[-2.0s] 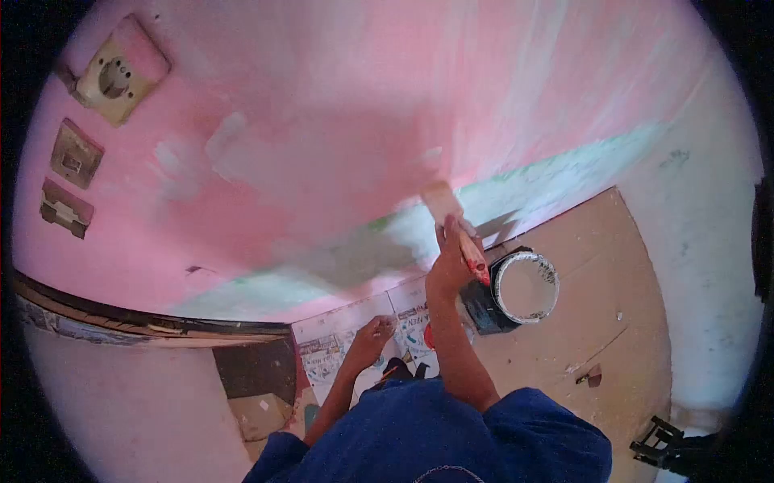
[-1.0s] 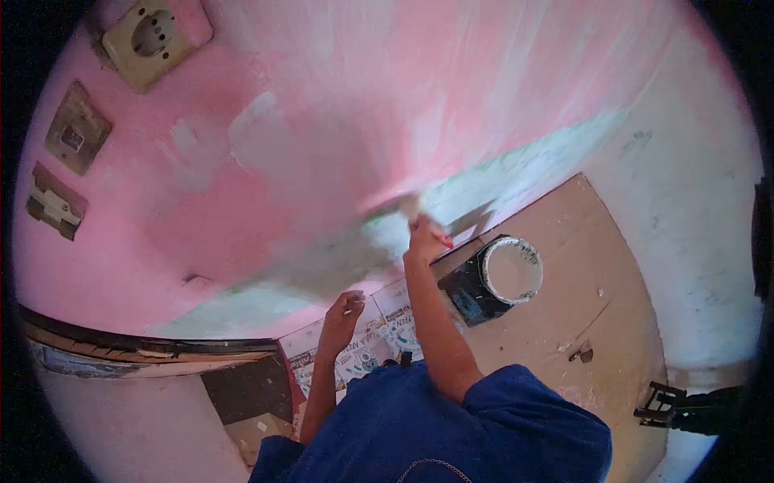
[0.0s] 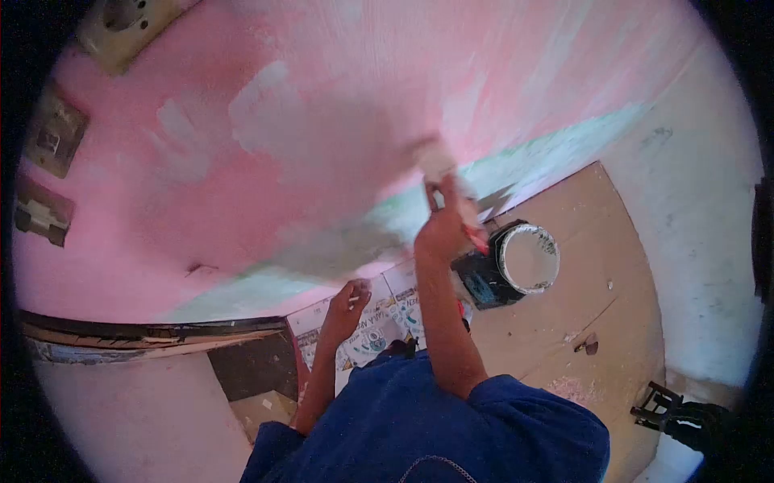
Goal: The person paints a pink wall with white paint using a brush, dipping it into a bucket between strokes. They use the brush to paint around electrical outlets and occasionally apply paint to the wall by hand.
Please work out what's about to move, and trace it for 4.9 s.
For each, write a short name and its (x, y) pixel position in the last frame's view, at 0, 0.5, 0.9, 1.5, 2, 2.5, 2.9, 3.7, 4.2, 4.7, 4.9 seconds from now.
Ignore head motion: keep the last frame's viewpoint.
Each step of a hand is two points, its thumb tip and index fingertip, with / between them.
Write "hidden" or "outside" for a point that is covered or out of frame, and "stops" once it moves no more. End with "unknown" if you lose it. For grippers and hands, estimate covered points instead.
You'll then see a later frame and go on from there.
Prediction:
paintbrush with red handle: (452, 193) (489, 163) (549, 126) (542, 125) (534, 156) (561, 148) (542, 250) (563, 255) (477, 217) (164, 328) (147, 326)
left hand: (368, 290)/(366, 281) (379, 290)/(377, 280) (390, 278)/(388, 269) (418, 266)/(416, 260) (463, 252)/(460, 244) (498, 247)/(494, 243) (529, 271)/(523, 265) (448, 298)/(440, 293) (314, 310)/(310, 298) (222, 346)/(223, 333) (229, 349)/(231, 336)
right hand: (443, 191)/(447, 183) (454, 172)/(451, 174) (546, 130)/(542, 126) (548, 136)/(549, 135) (535, 158)/(533, 160) (561, 147)/(559, 151) (535, 249)/(538, 251) (562, 251)/(560, 252) (490, 220)/(482, 202) (155, 324)/(155, 313) (136, 317)/(130, 308)

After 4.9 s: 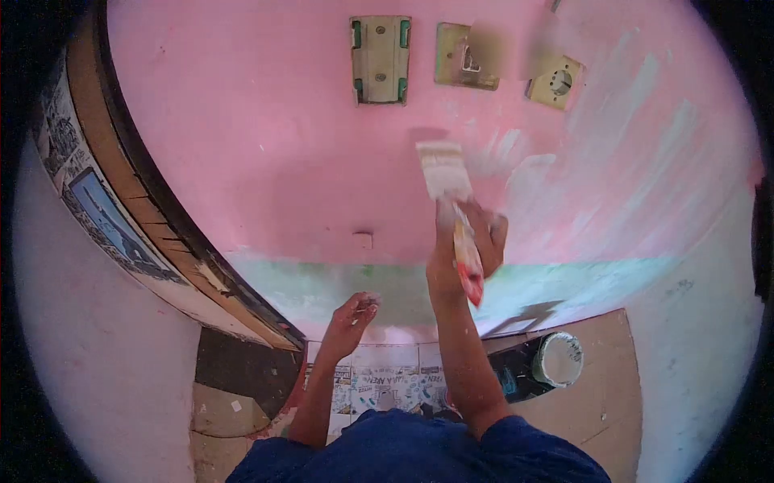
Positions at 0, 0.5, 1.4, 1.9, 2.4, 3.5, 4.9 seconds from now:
paintbrush with red handle: (457, 217) (425, 257) (471, 210) (509, 193) (447, 182) (491, 239) (494, 213)
left hand: (373, 309)/(374, 300) (361, 315)/(364, 307) (357, 312)/(357, 303) (371, 306)/(371, 296) (376, 306)/(375, 298) (395, 304)/(397, 297) (398, 308)/(398, 298)
right hand: (442, 207)/(454, 196) (413, 251)/(422, 244) (448, 218)/(454, 202) (452, 230)/(459, 219) (420, 207)/(426, 195) (490, 248)/(489, 247) (478, 230)/(485, 222)

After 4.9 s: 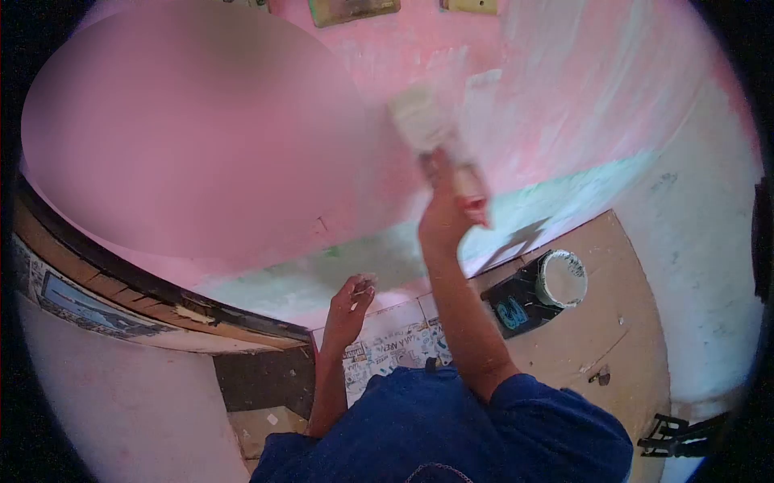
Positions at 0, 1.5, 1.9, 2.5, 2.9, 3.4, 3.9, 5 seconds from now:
paintbrush with red handle: (445, 157) (489, 101) (502, 128) (585, 277) (557, 284) (572, 249) (602, 130) (528, 103)
left hand: (372, 290)/(369, 279) (389, 306)/(387, 295) (413, 301)/(409, 290) (528, 298)/(524, 293) (563, 303)/(560, 294) (544, 256)/(538, 252) (500, 201)/(487, 188) (483, 234)/(475, 220)
right hand: (431, 182)/(438, 169) (460, 124)/(464, 121) (492, 154)/(489, 142) (575, 277)/(577, 272) (555, 283)/(557, 282) (593, 236)/(591, 236) (596, 138)/(601, 129) (535, 141)/(530, 129)

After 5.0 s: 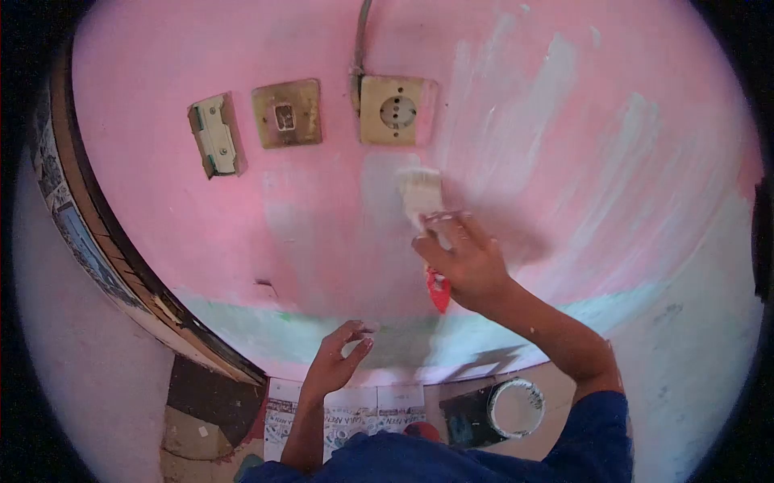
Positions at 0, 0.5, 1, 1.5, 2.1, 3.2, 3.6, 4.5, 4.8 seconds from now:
paintbrush with red handle: (429, 235) (409, 303) (331, 221) (375, 284) (414, 298) (425, 300) (401, 279) (264, 243) (271, 237)
left hand: (370, 344)/(370, 330) (371, 348)/(373, 332) (349, 357)/(348, 341) (375, 362)/(375, 348) (340, 186)/(304, 131) (360, 213)/(327, 148) (337, 244)/(314, 172) unknown
right hand: (428, 274)/(421, 261) (416, 313)/(406, 301) (327, 263)/(323, 247) (381, 292)/(373, 277) (411, 303)/(405, 293) (419, 306)/(414, 297) (399, 290)/(388, 273) (261, 257)/(257, 249) (267, 262)/(260, 250)

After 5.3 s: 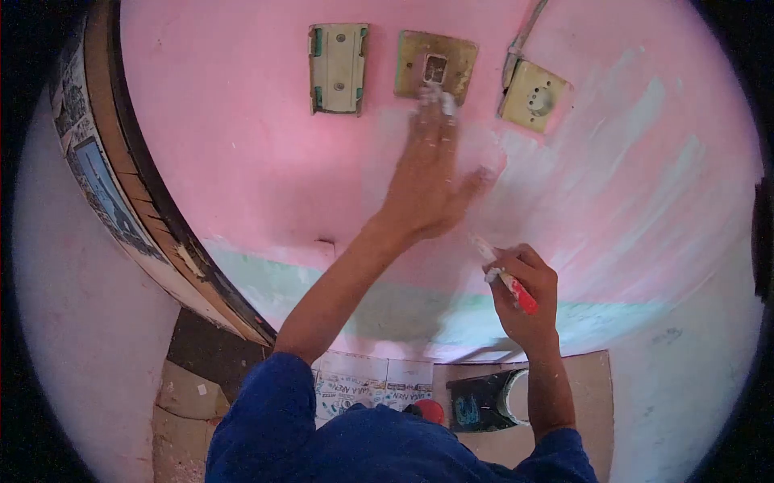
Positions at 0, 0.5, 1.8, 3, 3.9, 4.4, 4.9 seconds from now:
paintbrush with red handle: (504, 275) (513, 285) (553, 418) hidden (655, 42) (655, 60) (633, 71)
electrical cable: (530, 22) (530, 22) (530, 22) (530, 22) outside outside (586, 5)
left hand: (488, 179)/(459, 109) (515, 188)/(461, 104) (504, 374)/(494, 377) unknown
right hand: (495, 278)/(493, 268) (505, 285)/(503, 277) (550, 411)/(551, 413) unknown

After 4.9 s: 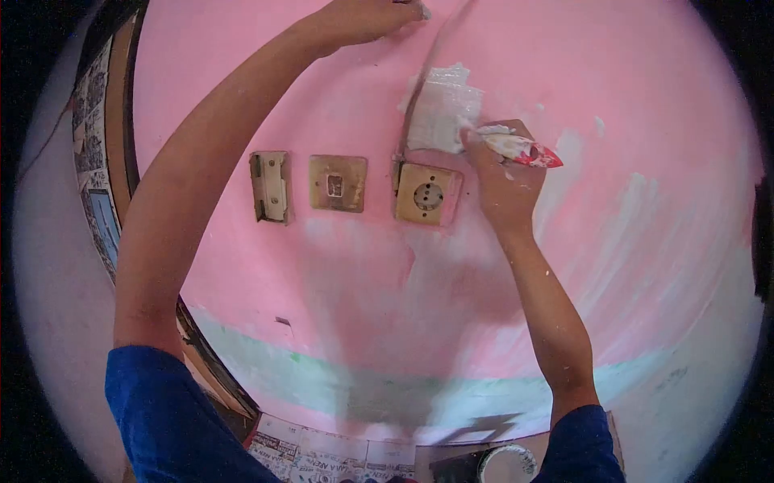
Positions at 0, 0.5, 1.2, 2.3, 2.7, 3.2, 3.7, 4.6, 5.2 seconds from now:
paintbrush with red handle: (496, 141) (533, 151) (562, 79) (552, 118) (492, 138) (554, 183) (527, 226) (440, 281) (515, 312)
left hand: (424, 16)/(413, 24) (427, 12)/(420, 16) (393, 13)/(396, 6) (364, 58)/(394, 33) (359, 65)/(388, 34) (357, 66)/(383, 38) (364, 65)/(387, 39) (364, 61)/(383, 38) (393, 85)/(419, 66)
right hand: (487, 137)/(497, 135) (508, 139)/(517, 140) (543, 79)/(547, 80) (543, 138)/(539, 115) (490, 133)/(497, 137) (533, 174)/(539, 177) (501, 236)/(510, 239) (436, 296)/(444, 285) (524, 301)/(516, 291)

